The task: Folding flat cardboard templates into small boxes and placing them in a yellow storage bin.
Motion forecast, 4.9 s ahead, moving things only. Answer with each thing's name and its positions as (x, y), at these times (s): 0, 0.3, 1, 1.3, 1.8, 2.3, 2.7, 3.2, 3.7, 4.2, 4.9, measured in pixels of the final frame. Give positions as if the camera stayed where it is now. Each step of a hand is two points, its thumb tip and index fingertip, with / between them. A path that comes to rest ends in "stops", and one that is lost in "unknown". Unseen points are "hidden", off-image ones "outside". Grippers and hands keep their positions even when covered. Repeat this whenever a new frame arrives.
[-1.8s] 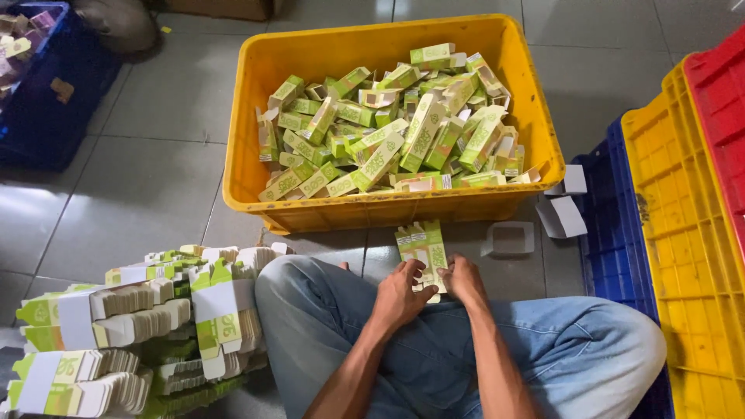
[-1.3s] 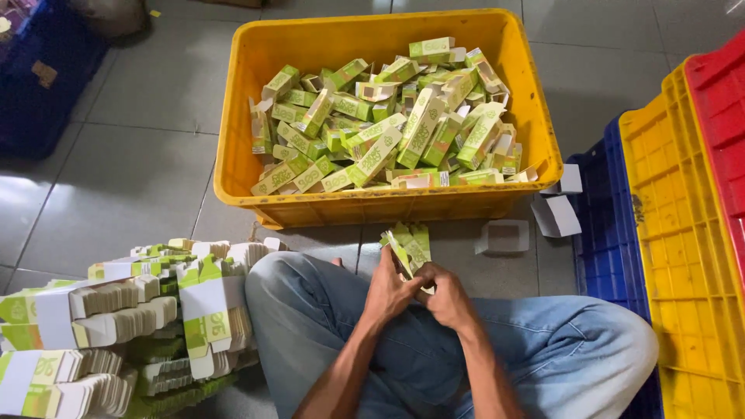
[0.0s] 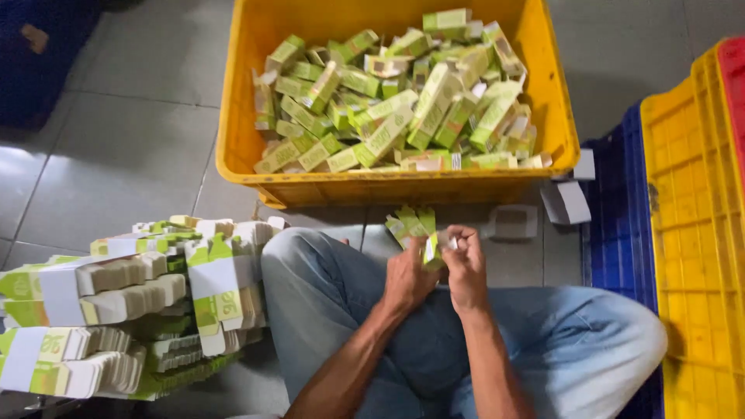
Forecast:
green and cream cardboard box: (433, 250) (438, 247) (437, 260) (438, 261) (440, 260) (435, 253) (465, 222) (303, 123) stops
green and cream cardboard box: hidden hidden hidden hidden hidden (409, 231) (409, 231) (420, 238) (410, 243) (432, 253) (413, 259)
left hand: (440, 269)/(426, 242) (446, 268)/(430, 234) (450, 271)/(436, 246) (444, 272)/(433, 241) (446, 277)/(435, 244) (439, 273)/(428, 236) (437, 260)/(378, 211) (420, 235)/(399, 217) (439, 264)/(428, 245) (452, 275)/(438, 241) (454, 281)/(434, 255)
right hand: (447, 250)/(449, 232) (445, 235)/(451, 238) (447, 250)/(445, 244) (441, 257)/(442, 242) (445, 244)/(440, 245) (434, 264)/(440, 236) (489, 244)/(512, 244) (428, 263)/(455, 259) (431, 291)/(437, 273) (451, 255)/(463, 245) (445, 262)/(447, 256)

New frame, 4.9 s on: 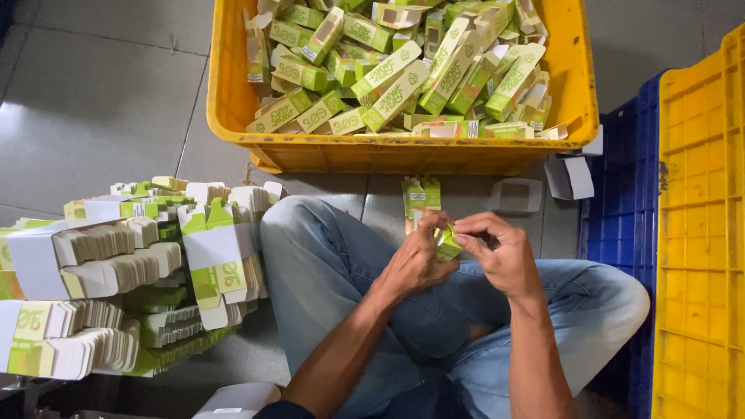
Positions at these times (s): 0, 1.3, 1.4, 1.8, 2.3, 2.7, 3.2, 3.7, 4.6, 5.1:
green and cream cardboard box: (448, 242) (360, 22) stops
green and cream cardboard box: (421, 200) (421, 200) (426, 215) (432, 211) (448, 236) (451, 234) (449, 236) (445, 228) (362, 47) (362, 47)
green and cream cardboard box: hidden hidden hidden hidden (423, 194) (423, 194) (423, 194) (423, 194) (428, 212) (440, 232)
left hand: (459, 256)/(442, 230) (422, 204)/(393, 181) (429, 213)/(402, 188) (453, 230)/(409, 195) (451, 254)/(443, 219) (458, 252)/(447, 223) (462, 254)/(442, 218) (455, 253)/(433, 212) (446, 225)/(404, 193) (450, 249)/(440, 218)
right hand: (454, 238)/(456, 231) (428, 207)/(459, 192) (429, 231)/(449, 230) (441, 238)/(443, 236) (457, 237)/(460, 221) (458, 229)/(452, 233) (454, 229)/(457, 222) (446, 245)/(453, 219) (440, 228)/(448, 235) (446, 235)/(452, 219)

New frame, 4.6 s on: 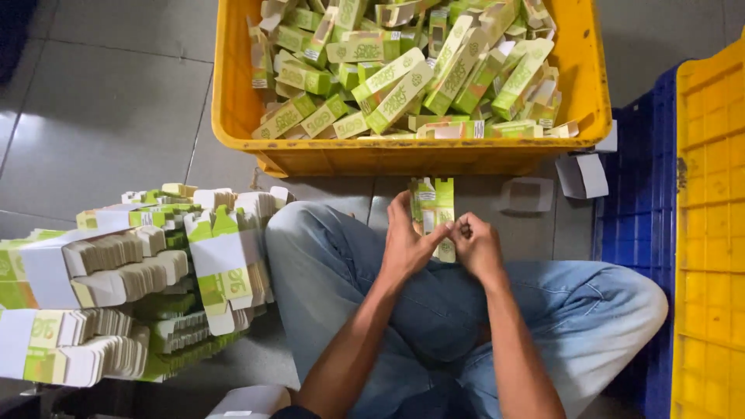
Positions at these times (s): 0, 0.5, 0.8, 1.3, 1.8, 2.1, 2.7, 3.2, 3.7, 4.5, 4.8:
green and cream cardboard box: (434, 213) (447, 233) (443, 226) (445, 236) (445, 235) (446, 228) (374, 2) stops
green and cream cardboard box: hidden (426, 198) (426, 198) (426, 198) (426, 198) (426, 198) (426, 198) (441, 217) (436, 215) (449, 230) (449, 238)
left hand: (452, 226)/(410, 194) (457, 249)/(446, 218) (456, 242)/(434, 210) (463, 249)/(436, 222) (465, 249)/(439, 219) (458, 252)/(436, 210) (455, 230)/(419, 185) (451, 224)/(419, 193) (461, 244)/(432, 210) (461, 249)/(451, 225) (467, 253)/(442, 221)
right hand: (447, 228)/(456, 235) (452, 236)/(458, 220) (458, 224)/(462, 223) (453, 233)/(453, 226) (454, 228)/(450, 224) (449, 244)/(454, 211) (451, 232)/(470, 202) (450, 237)/(455, 242) (438, 262)/(443, 251) (459, 232)/(456, 236) (462, 229)/(465, 228)

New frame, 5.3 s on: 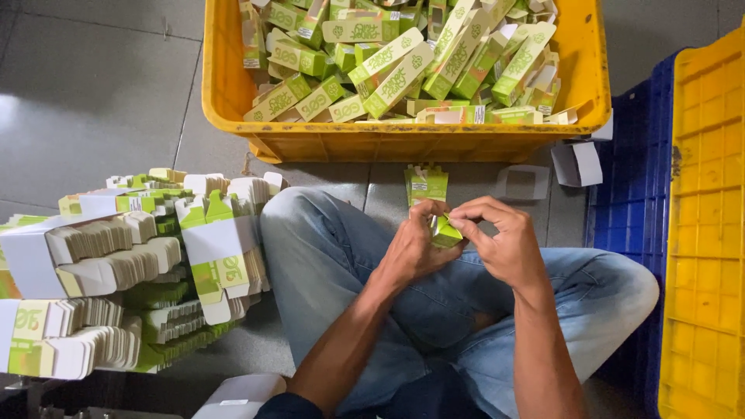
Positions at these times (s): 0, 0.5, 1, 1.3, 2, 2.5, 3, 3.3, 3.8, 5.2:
green and cream cardboard box: (447, 229) (452, 214) outside stops
green and cream cardboard box: (427, 184) (427, 184) (427, 184) (435, 204) (434, 209) (450, 222) (448, 229) (447, 228) (443, 231) (477, 208)
left hand: (461, 242)/(436, 212) (466, 240)/(432, 189) (450, 219)/(416, 181) (448, 217)/(420, 184) (450, 231)/(421, 197) (446, 237)/(437, 202) (458, 240)/(435, 215) (456, 241)/(434, 208) (455, 242)/(433, 207) (463, 242)/(412, 176)
right hand: (453, 218)/(450, 218) (450, 233)/(472, 212) (454, 189)/(470, 176) (437, 219)/(446, 224) (434, 252)/(429, 247) (450, 221)/(456, 212) (447, 230)/(454, 207) (446, 225)/(450, 214) (449, 225)/(443, 224) (486, 220)/(517, 217)

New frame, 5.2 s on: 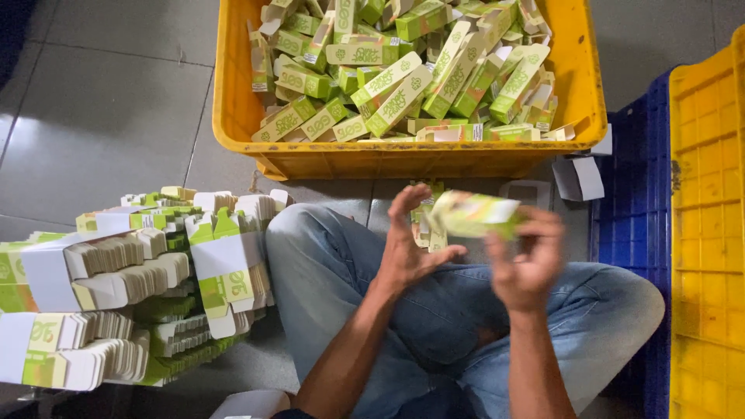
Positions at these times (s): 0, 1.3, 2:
green and cream cardboard box: (475, 215) (352, 15) (352, 15)
green and cream cardboard box: (428, 221) (427, 215) (444, 228)
left hand: (464, 249)/(413, 186) (460, 235)/(417, 197) (451, 244)/(444, 210)
right hand: (485, 228)/(515, 225) (439, 244)/(440, 242) (451, 238)/(454, 219)

